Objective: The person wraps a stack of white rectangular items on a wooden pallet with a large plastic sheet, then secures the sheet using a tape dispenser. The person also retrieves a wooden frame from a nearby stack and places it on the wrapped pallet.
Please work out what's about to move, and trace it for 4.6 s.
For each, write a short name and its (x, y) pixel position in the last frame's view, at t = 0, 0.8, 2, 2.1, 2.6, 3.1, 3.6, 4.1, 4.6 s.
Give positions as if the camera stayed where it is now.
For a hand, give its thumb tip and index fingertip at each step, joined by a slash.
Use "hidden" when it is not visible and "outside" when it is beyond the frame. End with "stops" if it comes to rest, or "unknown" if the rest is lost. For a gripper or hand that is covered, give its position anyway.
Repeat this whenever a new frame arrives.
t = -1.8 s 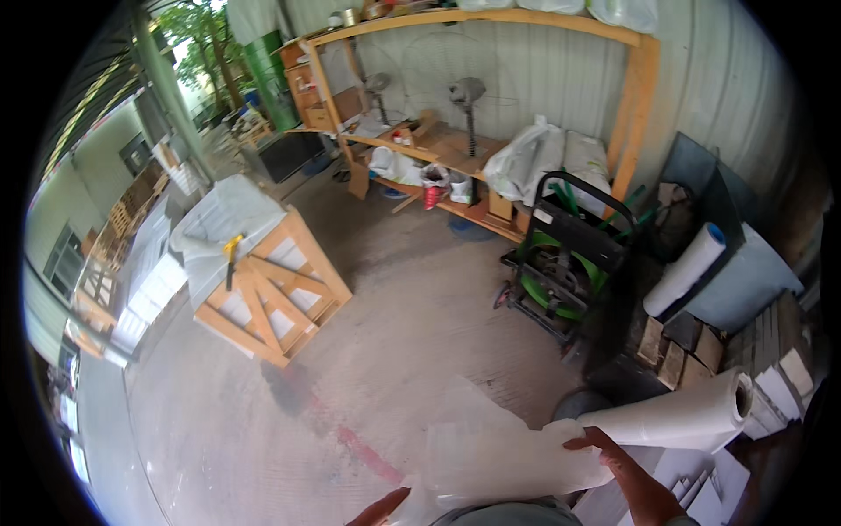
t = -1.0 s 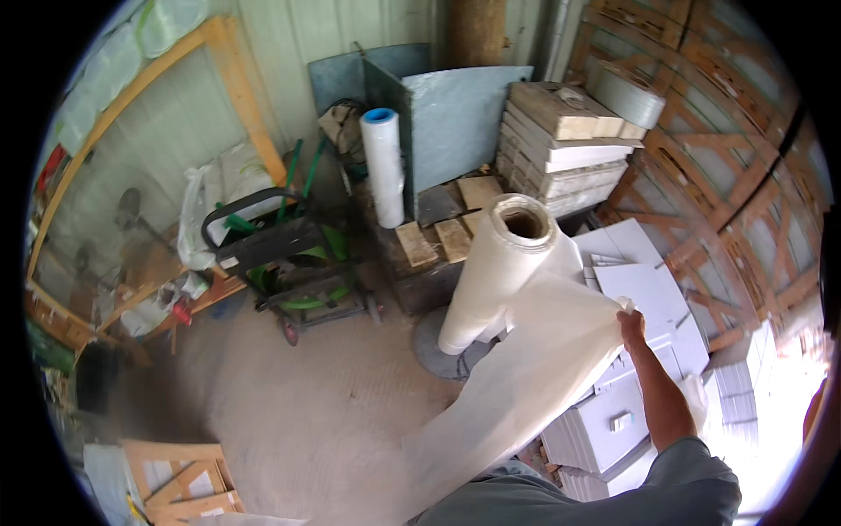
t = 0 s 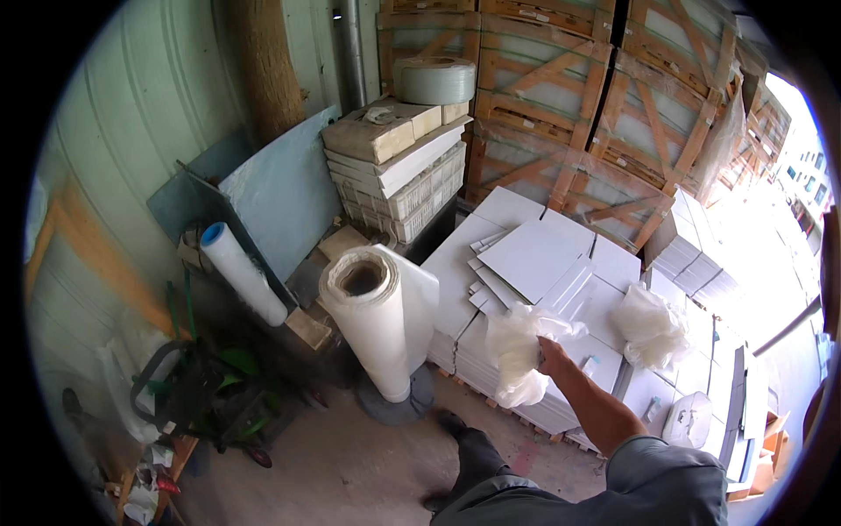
translucent plastic offcut: (523, 350) (400, 272) (353, 293) hidden hidden hidden hidden hidden hidden
left hand: outside (377, 490)/(377, 499) outside outside outside outside unknown
right hand: (536, 336)/(527, 339) (408, 340)/(414, 344) (370, 432)/(374, 433) (356, 437)/(360, 438) (298, 457)/(304, 456) (222, 510)/(228, 508) (227, 505)/(233, 504) (166, 511)/(171, 512) outside

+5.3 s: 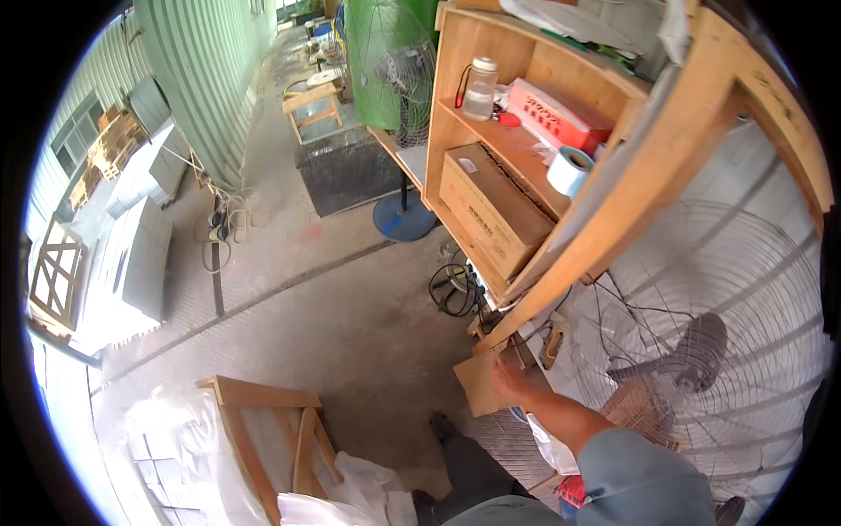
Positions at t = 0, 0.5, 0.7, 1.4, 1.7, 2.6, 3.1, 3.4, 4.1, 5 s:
translucent plastic sheet: (348, 500) (378, 484) (377, 492) (357, 471) (348, 468) (253, 500) outside outside outside outside
large plastic crate liner: (191, 460) (191, 460) (191, 460) (191, 460) (191, 460) (191, 460) (191, 460) (191, 460) (213, 505) (212, 498)
left hand: outside (396, 513)/(391, 521) (402, 515)/(391, 519) (396, 506)/(386, 512) (383, 483)/(375, 487) outside/(251, 521) outside outside outside (218, 478)/(203, 466)
right hand: (495, 378)/(496, 367) (492, 314)/(494, 303) (485, 317)/(485, 307) (477, 341)/(478, 341) (424, 428)/(410, 417) (287, 514)/(280, 509) outside (261, 514)/(256, 504) (170, 399)/(165, 393) (169, 446)/(176, 442)

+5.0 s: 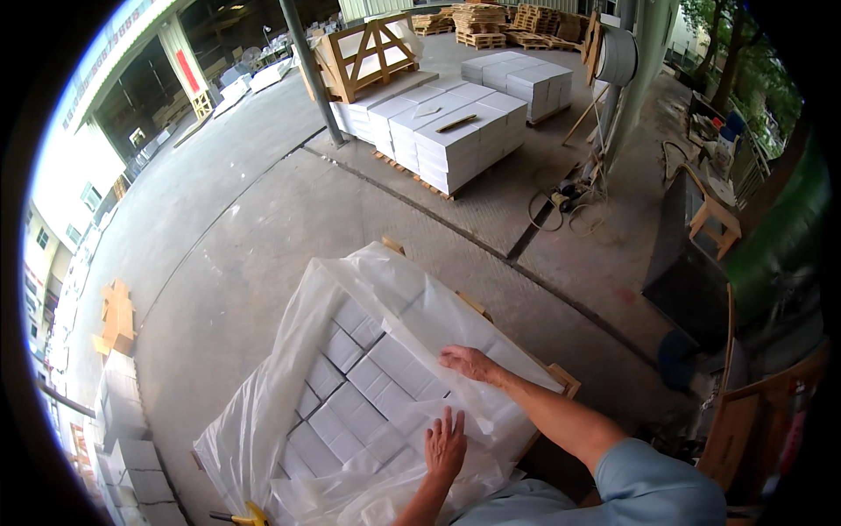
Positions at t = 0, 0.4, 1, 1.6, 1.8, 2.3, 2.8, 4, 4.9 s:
left hand: (461, 436)/(459, 415) (466, 438)/(468, 434) (450, 385)/(450, 385) (399, 399)/(391, 394) (382, 384)/(368, 381) (366, 378)/(364, 380) (431, 403)/(416, 387) (419, 417)/(416, 415) (451, 467)/(450, 460)
right hand: (442, 362)/(443, 359) (445, 360)/(435, 376) (484, 339)/(468, 332) (480, 332)/(478, 329) (470, 331)/(467, 325) (472, 331)/(466, 325) (436, 325)/(436, 323) (466, 382)/(465, 379) (451, 462)/(463, 476)

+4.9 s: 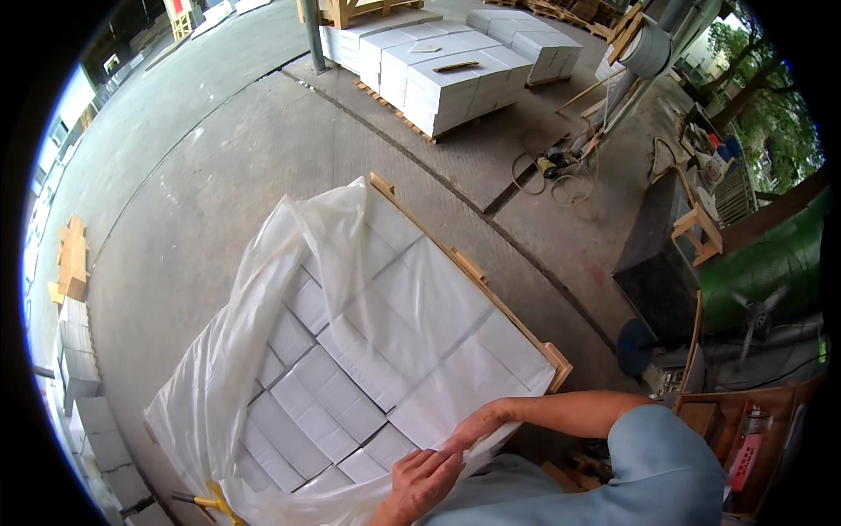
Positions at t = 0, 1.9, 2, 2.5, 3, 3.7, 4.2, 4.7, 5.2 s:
large plastic crate liner: (335, 355) (297, 350) (299, 344) (299, 330) (304, 354) (312, 353) (317, 361) (313, 378) (296, 396)
left hand: (456, 462)/(458, 457) (378, 330)/(353, 316) (385, 319)/(361, 304) (337, 285)/(321, 271) (335, 356)/(336, 342) (316, 365)/(327, 357) (319, 368)/(331, 361) (336, 369)/(347, 367) (314, 490)/(283, 492)
right hand: (443, 448)/(449, 458) (289, 191)/(293, 188) (296, 192)/(297, 187) (355, 225)/(343, 217) (412, 282)/(411, 280) (407, 259)/(406, 270) (426, 266)/(426, 268) (443, 271)/(444, 270) (428, 378)/(428, 367)

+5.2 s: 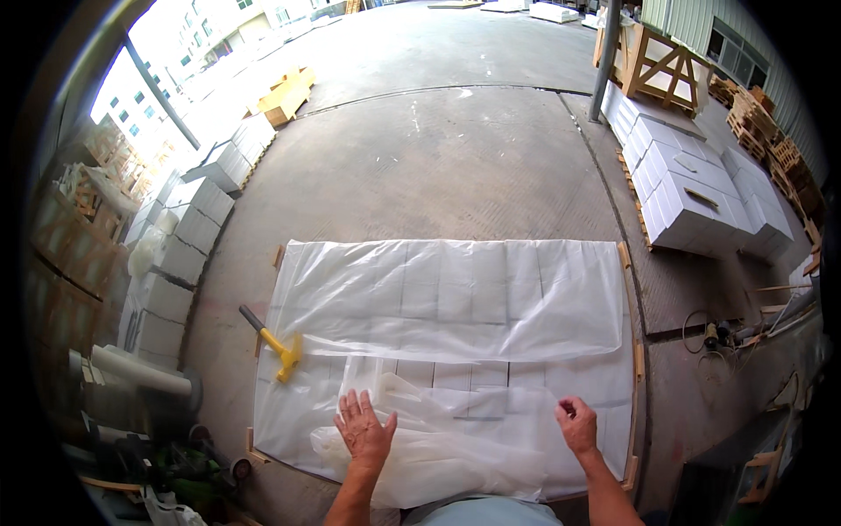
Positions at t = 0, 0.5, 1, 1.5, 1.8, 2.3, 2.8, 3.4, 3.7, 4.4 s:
translucent plastic sheet: (427, 463) (402, 498) outside outside outside (725, 508) (744, 444) (768, 339) (751, 272) (710, 181)
large plastic crate liner: (440, 345) (474, 339) stops
left hand: (393, 417)/(367, 396) (335, 453)/(328, 443) (338, 448)/(343, 423) outside outside/(664, 515) (669, 493)/(663, 490) (681, 427)/(674, 418) (698, 324)/(693, 325) (693, 238)/(689, 244) (670, 199)/(668, 207)
right hand: (559, 409)/(563, 403) (483, 505)/(483, 492) outside outside unknown

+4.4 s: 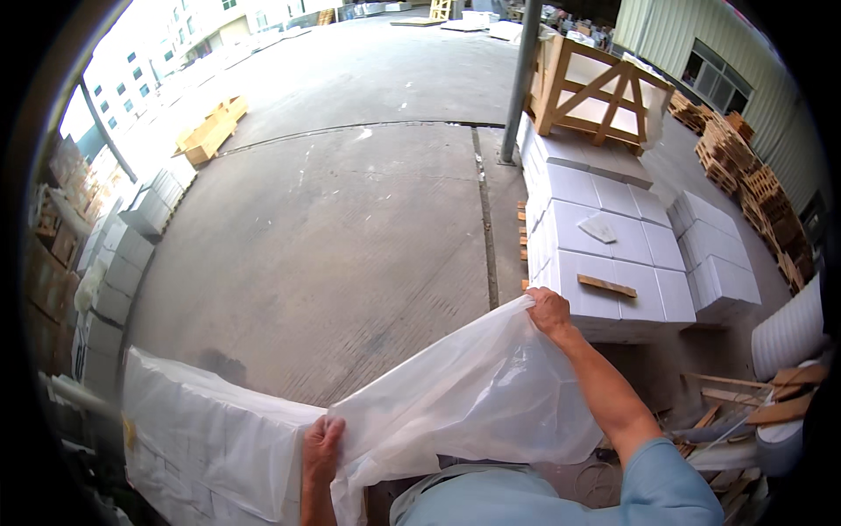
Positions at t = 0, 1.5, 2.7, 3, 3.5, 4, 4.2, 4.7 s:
translucent plastic sheet: (460, 401) (268, 253) (194, 332) (196, 321) (202, 310) (213, 305) (211, 309) (211, 312)
left hand: (342, 423)/(347, 428) (297, 366)/(294, 369) (210, 302)/(217, 309) (208, 281)/(213, 286) (234, 294)/(244, 299) (224, 301)/(224, 306) (209, 292)/(209, 299) (249, 312)/(249, 314)
right hand: (530, 304)/(529, 296) (228, 206)/(221, 208) (187, 292)/(200, 298) (201, 301)/(206, 300) (198, 268)/(204, 272) (224, 252)/(228, 252) (229, 254)/(233, 253) (200, 260)/(204, 264)

